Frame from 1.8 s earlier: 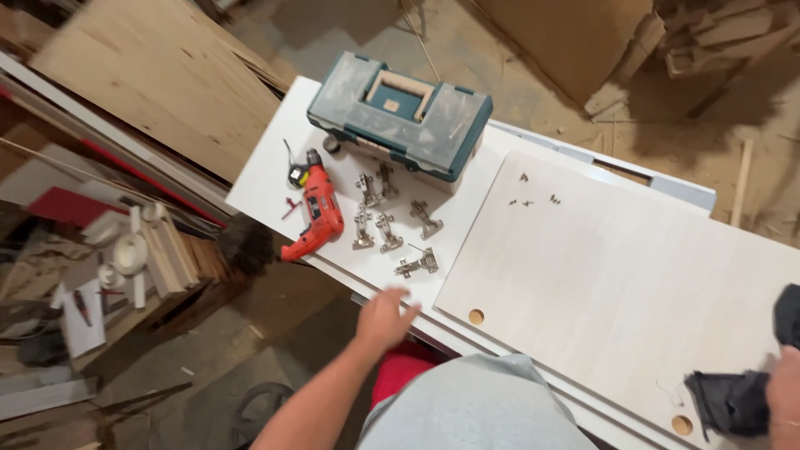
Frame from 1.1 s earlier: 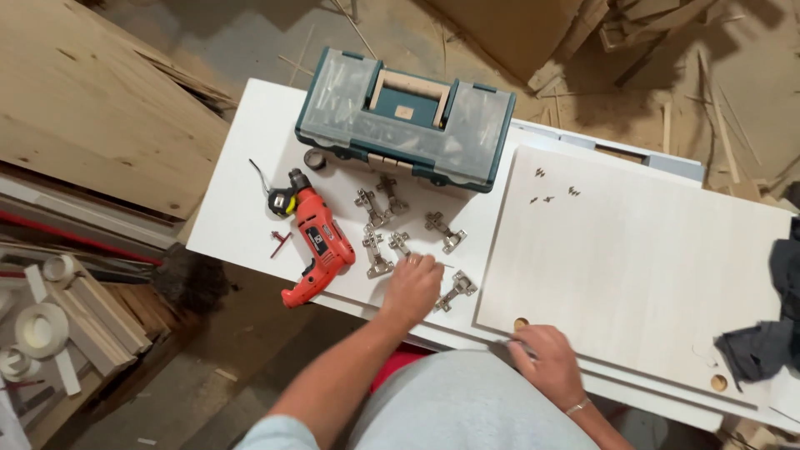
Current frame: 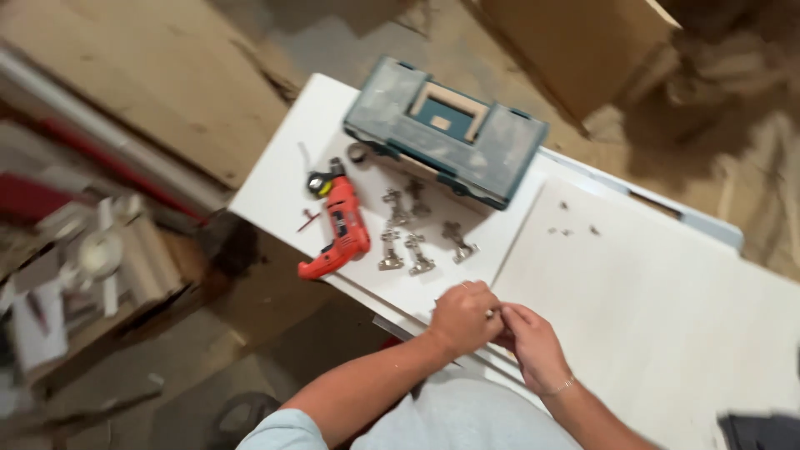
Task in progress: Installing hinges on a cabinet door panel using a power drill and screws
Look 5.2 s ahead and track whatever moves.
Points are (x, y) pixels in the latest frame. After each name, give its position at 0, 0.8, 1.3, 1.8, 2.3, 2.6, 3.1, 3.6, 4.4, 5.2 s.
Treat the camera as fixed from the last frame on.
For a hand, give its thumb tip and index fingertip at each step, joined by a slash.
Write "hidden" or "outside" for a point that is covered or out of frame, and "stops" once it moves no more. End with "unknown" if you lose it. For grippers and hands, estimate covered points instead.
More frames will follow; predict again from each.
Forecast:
red power drill: (344, 222) (350, 207) (347, 230) (371, 349) (380, 398) (318, 407) (413, 449) (432, 448) outside outside
thin metal drill bit: hidden hidden hidden hidden hidden hidden hidden (417, 416) (437, 432) (450, 447)
left hand: (499, 312)/(497, 310) (363, 211)/(328, 194) (344, 233)/(321, 207) (346, 332)/(349, 323) (358, 401)/(347, 401) (266, 377)/(274, 377) outside outside/(426, 424) (418, 442)/outside (444, 449)/(473, 442)
right hand: (505, 310)/(490, 307) (519, 324)/(514, 335) (493, 324)/(489, 333) (445, 352)/(448, 363) outside (396, 408)/(401, 410) (413, 440)/(409, 427) (425, 393)/(420, 397) (442, 414)/(439, 410) (451, 430)/(447, 425)

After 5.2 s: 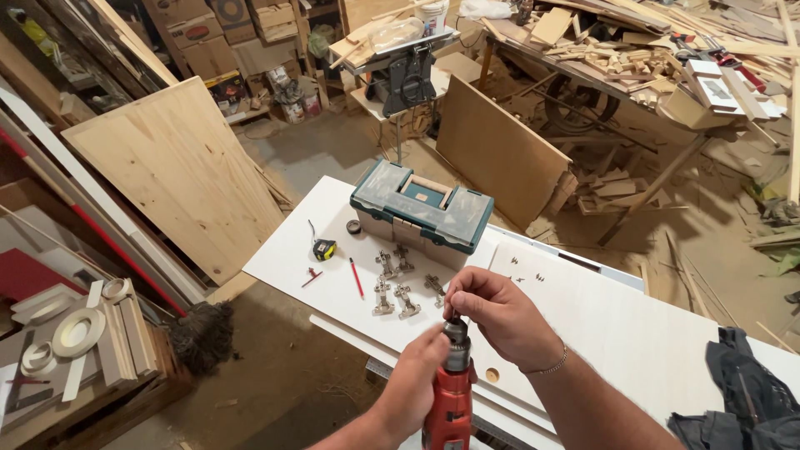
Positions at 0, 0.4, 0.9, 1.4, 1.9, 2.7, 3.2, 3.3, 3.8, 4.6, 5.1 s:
red power drill: (450, 400) (451, 402) (451, 402) (451, 400) (452, 401) (450, 405) (451, 405) (454, 410) (454, 406) (448, 394) (422, 386)
thin metal drill bit: (454, 315) (453, 315) (455, 316) (457, 319) (459, 320) (454, 324) (447, 328) (450, 337) hidden hidden hidden
left hand: (449, 334)/(467, 342) (460, 352)/(452, 346) (462, 349)/(454, 348) (449, 341)/(467, 359) (450, 343)/(467, 364) (443, 350)/(456, 351) (449, 363)/(456, 352) (445, 380)/(456, 366) (463, 358)/(456, 352) (439, 319)/(470, 343) (396, 327)/(417, 326)
right hand: (454, 298)/(451, 301) (454, 300)/(452, 302) (455, 301)/(452, 303) (457, 306)/(453, 308) (459, 307)/(458, 312) (456, 312)/(453, 315) (454, 321)/(454, 327) (464, 325)/(460, 330) (422, 305)/(434, 304) (424, 300)/(430, 303) (458, 282)/(454, 292)

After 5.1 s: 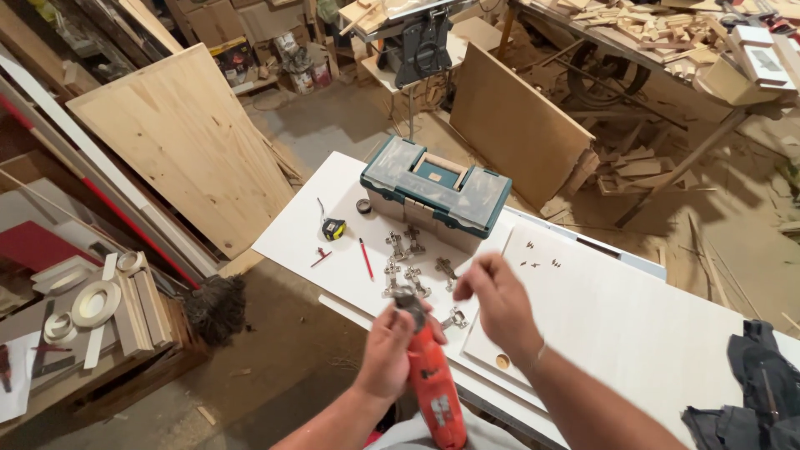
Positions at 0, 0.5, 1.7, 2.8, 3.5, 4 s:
red power drill: (431, 379) (401, 391) (425, 393) (440, 393) (431, 397) (431, 403)
left hand: (405, 318)/(428, 315) (347, 325)/(396, 331) (401, 340)/(452, 358) (437, 356)/(459, 356) (448, 428)/(460, 392) (434, 408)/(451, 389)
right hand: (472, 270)/(467, 281) (460, 408)/(450, 413) (472, 414)/(466, 420) (449, 298)/(446, 300) (453, 393)/(450, 389) (446, 386)/(432, 381)

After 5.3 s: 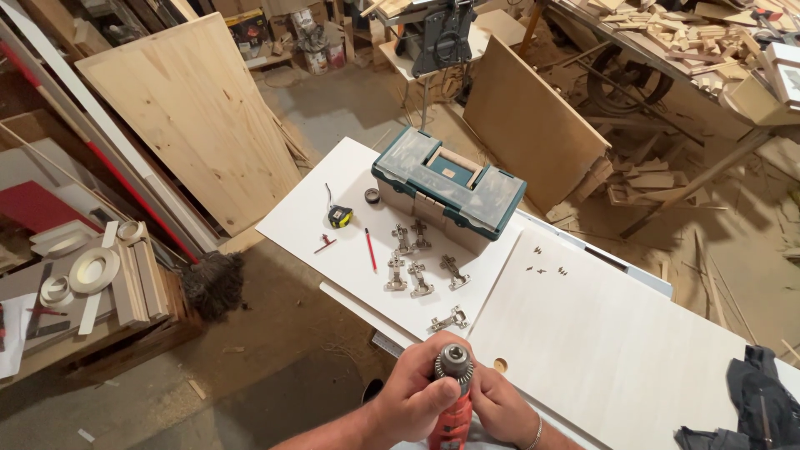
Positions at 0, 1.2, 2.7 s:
red power drill: (452, 406) (449, 384) (371, 286)
thin metal drill bit: hidden (462, 306) (345, 196)
left hand: (454, 383)/(467, 367) (454, 337)/(474, 333) (345, 174)/(357, 191)
right hand: (464, 377)/(477, 399) (464, 291)/(465, 302) (377, 329)/(388, 304)

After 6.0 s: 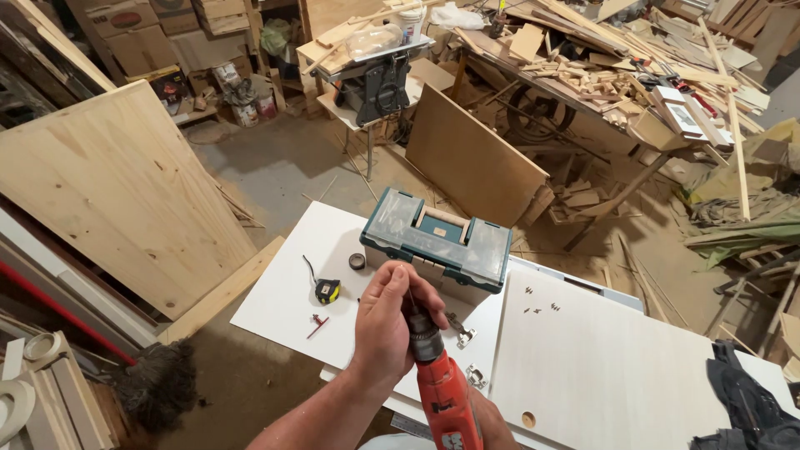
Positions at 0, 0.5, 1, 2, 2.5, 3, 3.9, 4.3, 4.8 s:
red power drill: (441, 391) (442, 386) (447, 387) (338, 411) (295, 448) (330, 426) (523, 442) outside outside
thin metal drill bit: (411, 300) (413, 294) (421, 296) (261, 330) (228, 377) (273, 344) (502, 337) (549, 362) (579, 377)
red T-shaped chuck key: (318, 324) (318, 324) (318, 324) (318, 324) (304, 332) (345, 343) (553, 372) (639, 423) outside
left hand: (403, 271)/(416, 286) (407, 273)/(420, 288) (417, 281)/(434, 289) (315, 349)/(316, 363) (271, 386)/(283, 410) (292, 358)/(312, 375) (493, 354)/(524, 377) (540, 379)/(568, 412) (614, 418)/(605, 420)

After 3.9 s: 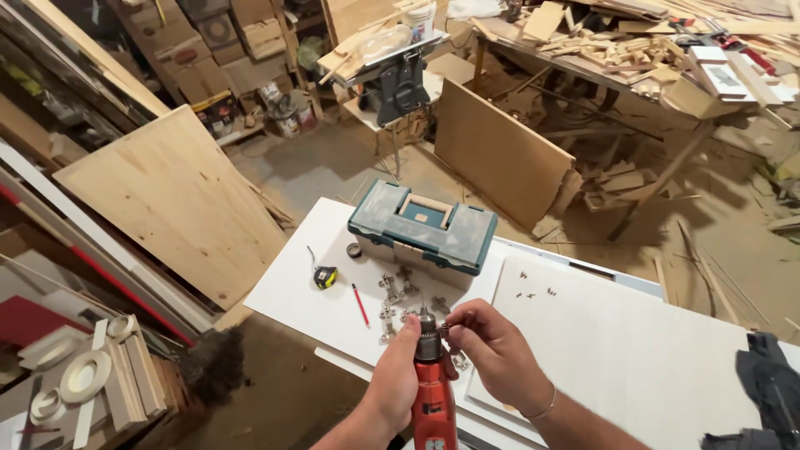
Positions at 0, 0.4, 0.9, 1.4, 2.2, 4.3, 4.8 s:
red power drill: (432, 397) (462, 429) (475, 442) outside outside outside (488, 446)
thin metal drill bit: (422, 301) (452, 321) (468, 332) (529, 417) (484, 354) hidden (476, 339)
red T-shaped chuck key: (448, 328) (485, 366) (526, 408) (529, 405) (533, 400) hidden (516, 361)
left hand: (411, 316)/(445, 339) (438, 335)/(472, 369) (499, 371)/(497, 375) outside (480, 410)/(499, 403) outside (467, 365)/(497, 380)
right hand: (453, 329)/(449, 330) (487, 359)/(479, 357) outside/(502, 343) outside (516, 396)/(512, 396) outside (503, 357)/(504, 363)

